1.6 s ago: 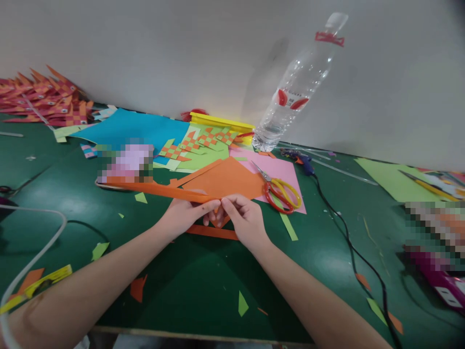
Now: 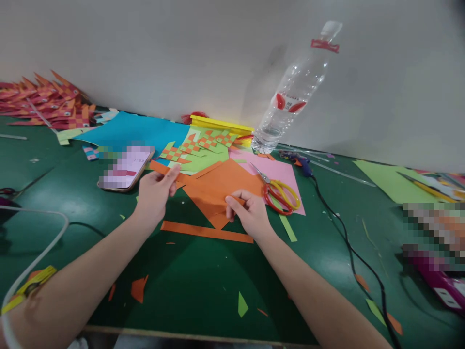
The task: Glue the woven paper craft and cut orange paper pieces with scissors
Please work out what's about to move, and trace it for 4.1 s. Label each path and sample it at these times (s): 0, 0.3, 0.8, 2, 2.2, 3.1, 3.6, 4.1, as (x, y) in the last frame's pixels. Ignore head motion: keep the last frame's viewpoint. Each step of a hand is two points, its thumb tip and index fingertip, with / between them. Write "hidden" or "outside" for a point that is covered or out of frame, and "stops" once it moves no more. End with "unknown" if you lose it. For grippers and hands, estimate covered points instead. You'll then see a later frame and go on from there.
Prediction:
long orange paper strip: (189, 180) (197, 176) (200, 206) (182, 204) (178, 205) (183, 205) stops
red and yellow scissors: (275, 191) (275, 191) (275, 191) (274, 183) (270, 193) (255, 208) stops
left hand: (177, 163)/(164, 183) (141, 154)/(136, 162) (207, 203)/(214, 202) (211, 210)/(218, 200) (209, 208)/(216, 202) (206, 204)/(217, 203) (204, 204)/(218, 207) (200, 203)/(218, 207)
right hand: (226, 197)/(229, 206) (234, 192)/(235, 201) (237, 193)/(232, 180) (275, 194)/(282, 181) (270, 205)/(274, 189) (264, 219)/(256, 202) (260, 218)/(253, 201) (259, 221)/(252, 205)

